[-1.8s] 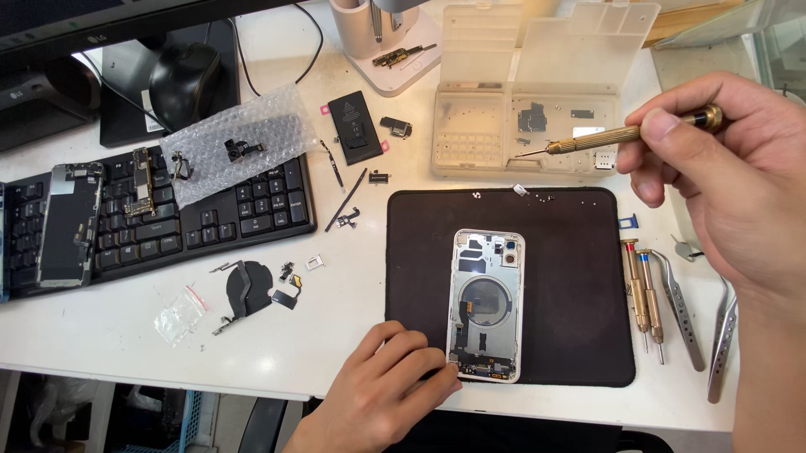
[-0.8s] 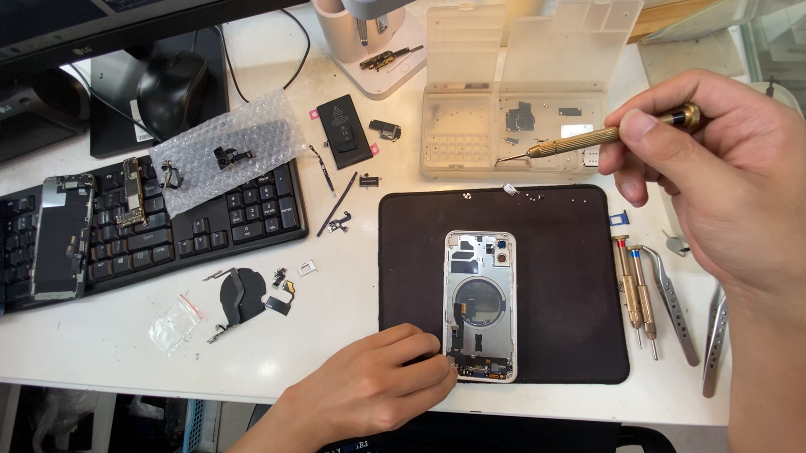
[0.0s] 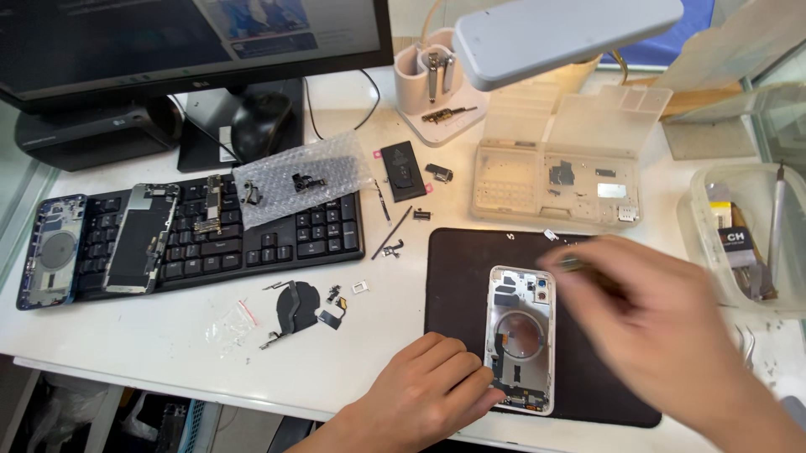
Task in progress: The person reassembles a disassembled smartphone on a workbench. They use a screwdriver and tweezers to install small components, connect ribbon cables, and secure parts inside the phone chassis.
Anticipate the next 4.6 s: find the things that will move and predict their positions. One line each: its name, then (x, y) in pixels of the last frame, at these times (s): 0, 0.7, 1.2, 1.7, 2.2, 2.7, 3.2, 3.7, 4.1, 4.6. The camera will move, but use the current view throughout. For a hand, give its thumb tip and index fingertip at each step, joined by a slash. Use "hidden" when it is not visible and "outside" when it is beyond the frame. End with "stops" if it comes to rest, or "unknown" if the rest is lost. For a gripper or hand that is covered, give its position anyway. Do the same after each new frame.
gold precision screwdriver: (597, 279) (429, 174) (432, 165) (568, 444) (568, 440) (566, 441) (562, 428) (557, 408) stops
black and silver loudspeaker module: (438, 172) hidden hidden (532, 395) stops
left hand: (493, 399)/(483, 380) (466, 386)/(453, 381) (468, 381)/(460, 371) (485, 399)/(481, 380) (490, 417)/(494, 389) stops
right hand: (576, 288)/(563, 267) (447, 176)/(454, 173) (447, 172)/(449, 163) (559, 441)/(537, 386) (541, 421)/(540, 393) (551, 434)/(533, 401) (557, 424)/(534, 398) (554, 418)/(530, 390) (547, 416)/(527, 388) (549, 412)/(525, 388)

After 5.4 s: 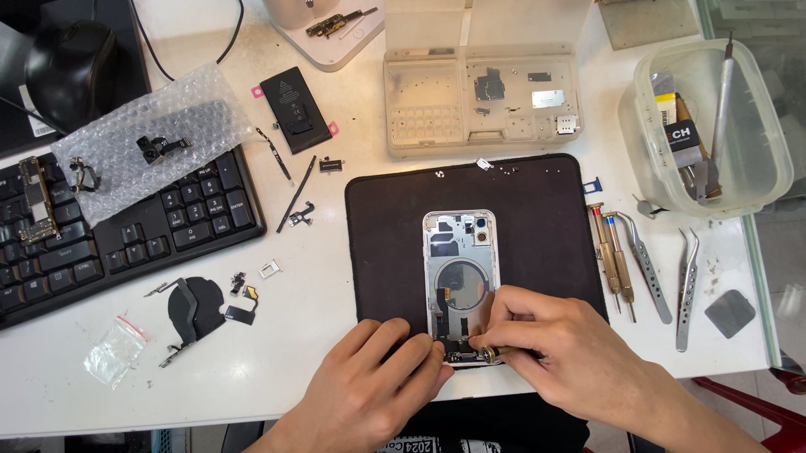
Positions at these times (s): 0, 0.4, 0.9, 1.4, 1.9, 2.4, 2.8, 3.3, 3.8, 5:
gold precision screwdriver: (501, 352) (511, 345) (517, 340) (591, 301) (620, 296) (619, 293) (616, 290) (614, 303) (503, 383) (484, 371)
black and silver loudspeaker module: (482, 349) (479, 346) (475, 350) (549, 305) (555, 297) stops
small black vibration motor: (330, 165) (330, 165) (330, 165) (330, 165) (330, 165) (330, 165) (323, 175) (369, 248) (453, 353) (446, 342)
left hand: (444, 379)/(433, 360) (443, 382)/(436, 357) (444, 380)/(438, 356) (443, 386)/(438, 355) (400, 341)/(388, 317) (319, 188)/(310, 169) (314, 186)/(307, 179) (347, 277)/(351, 249) (434, 382)/(445, 348) (419, 384)/(434, 348)
right hand: (498, 356)/(475, 347) (497, 361)/(473, 333) (494, 358)/(487, 345) (560, 307)/(566, 296) (593, 293)/(601, 268) (594, 285)/(606, 269) (592, 282)/(603, 261) (590, 297)/(595, 275) (475, 369)/(466, 344) (482, 361)/(460, 339)

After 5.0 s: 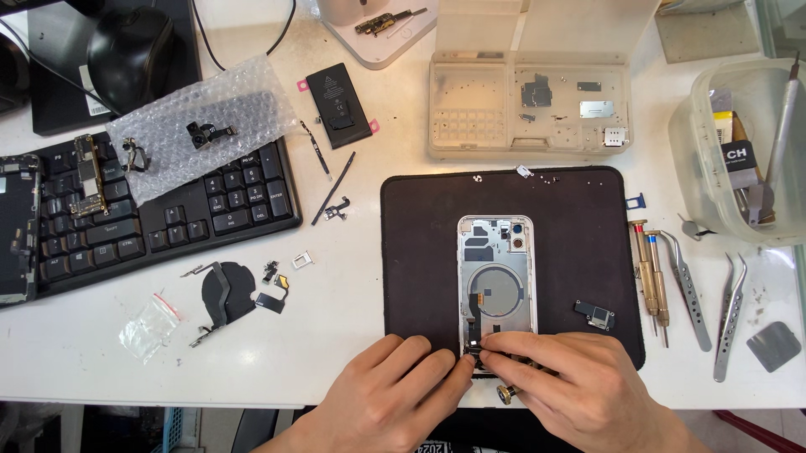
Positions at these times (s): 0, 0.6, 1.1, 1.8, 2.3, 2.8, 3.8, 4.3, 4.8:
gold precision screwdriver: (514, 389) (516, 393) (516, 396) (513, 384) (522, 373) (425, 346) (547, 185) (593, 411) outside
small black vibration motor: (477, 355) (479, 356) (480, 357) (481, 357) (478, 352) (412, 338) (419, 318) stops
tiny silver metal bracket: (524, 171) (524, 171) (524, 171) (524, 171) (524, 171) (524, 171) (522, 177) (505, 389) (518, 431)
left hand: (446, 395)/(465, 359) (446, 396)/(465, 361) (446, 395)/(464, 362) (444, 399)/(465, 364) (455, 397)/(465, 369) (380, 307)/(376, 293) (385, 318)/(383, 304) (486, 414)/(486, 393) (514, 435)/(504, 428)
right hand: (513, 377)/(492, 352) (515, 387)/(495, 355) (517, 388)/(494, 356) (506, 379)/(492, 346) (511, 373)/(499, 349) (428, 354)/(427, 340) (531, 185)/(528, 171) (524, 392)/(524, 379) (525, 425)/(534, 412)

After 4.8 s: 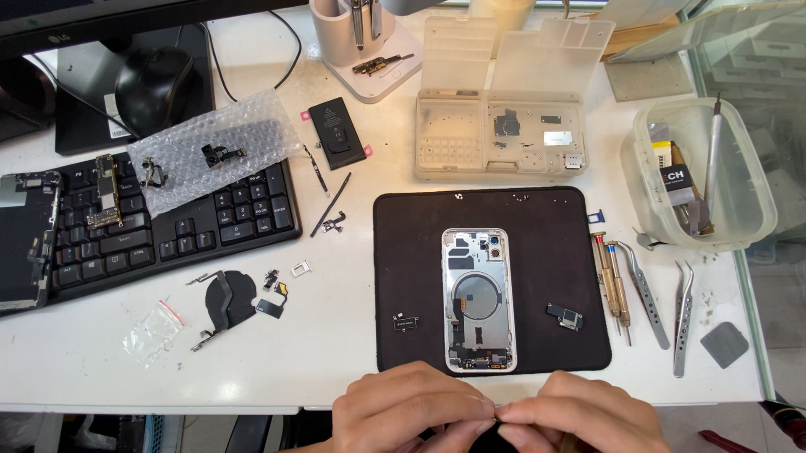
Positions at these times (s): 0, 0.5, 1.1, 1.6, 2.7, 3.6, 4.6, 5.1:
gold precision screwdriver: (569, 444) hidden hidden hidden hidden hidden (560, 442) (552, 449)
tiny silver metal bracket: (496, 413) (501, 437) (497, 449) (499, 445) (500, 427) (500, 434) (496, 411) (489, 416)
left hand: (491, 410)/(481, 400) (500, 436)/(488, 425) (496, 438)/(487, 424) (493, 448)/(496, 437) (495, 428)/(490, 417) (496, 438)/(486, 424) (482, 413)/(483, 409) (477, 415)/(474, 416)
right hand: (503, 413)/(511, 399) outside/(514, 429) (502, 447)/(522, 445) (501, 442)/(512, 439) (503, 432)/(514, 414) (505, 440)/(512, 421) (507, 418)/(509, 411) (502, 421)/(504, 413)

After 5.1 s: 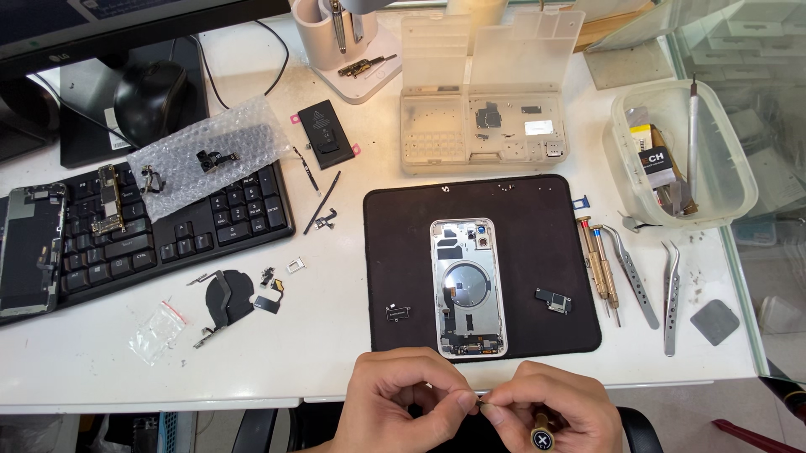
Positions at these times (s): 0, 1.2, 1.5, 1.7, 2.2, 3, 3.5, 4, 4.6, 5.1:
gold precision screwdriver: (542, 430) (540, 440) (536, 411) (518, 404) (501, 382) (487, 366) (488, 366) (489, 365) (499, 360) (509, 367)
tiny silver metal bracket: (479, 400) (476, 407) (476, 369) (469, 363) (461, 357) (453, 350) (456, 350) stops
left hand: (465, 399)/(463, 400) (469, 405)/(463, 411) (462, 371)/(470, 381) (458, 367)/(462, 371) (416, 380)/(434, 348) (424, 372)/(435, 343) (424, 388)/(439, 356) (425, 388)/(438, 357) (430, 387)/(440, 356) (441, 387)/(447, 361)
right hand: (493, 405)/(495, 398) (480, 413)/(477, 383) (479, 390)/(482, 358) (473, 377)/(476, 345) (475, 365)/(472, 336) (483, 361)/(466, 342) (481, 369)/(467, 341) (487, 367)/(466, 343) (494, 360)/(471, 331) (482, 373)/(473, 349)

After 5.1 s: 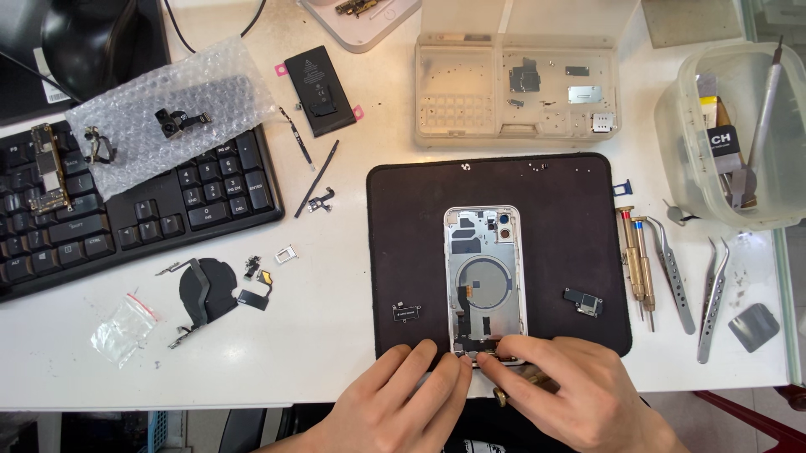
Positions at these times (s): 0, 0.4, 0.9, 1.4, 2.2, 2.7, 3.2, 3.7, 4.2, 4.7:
left hand: (452, 394)/(460, 367) (455, 390)/(465, 366) (450, 403)/(464, 364) (448, 399)/(460, 362) (453, 385)/(462, 369) (431, 395)/(447, 359) (423, 408)/(441, 373) (423, 393)/(439, 365) (416, 393)/(415, 368) (447, 397)/(462, 365)
right hand: (498, 379)/(489, 355) (503, 382)/(489, 354) (509, 378)/(490, 348) (509, 386)/(488, 352) (500, 376)/(484, 352) (502, 376)/(484, 354) (509, 378)/(485, 353) (511, 381)/(484, 354) (515, 387)/(483, 351) (508, 380)/(484, 353)

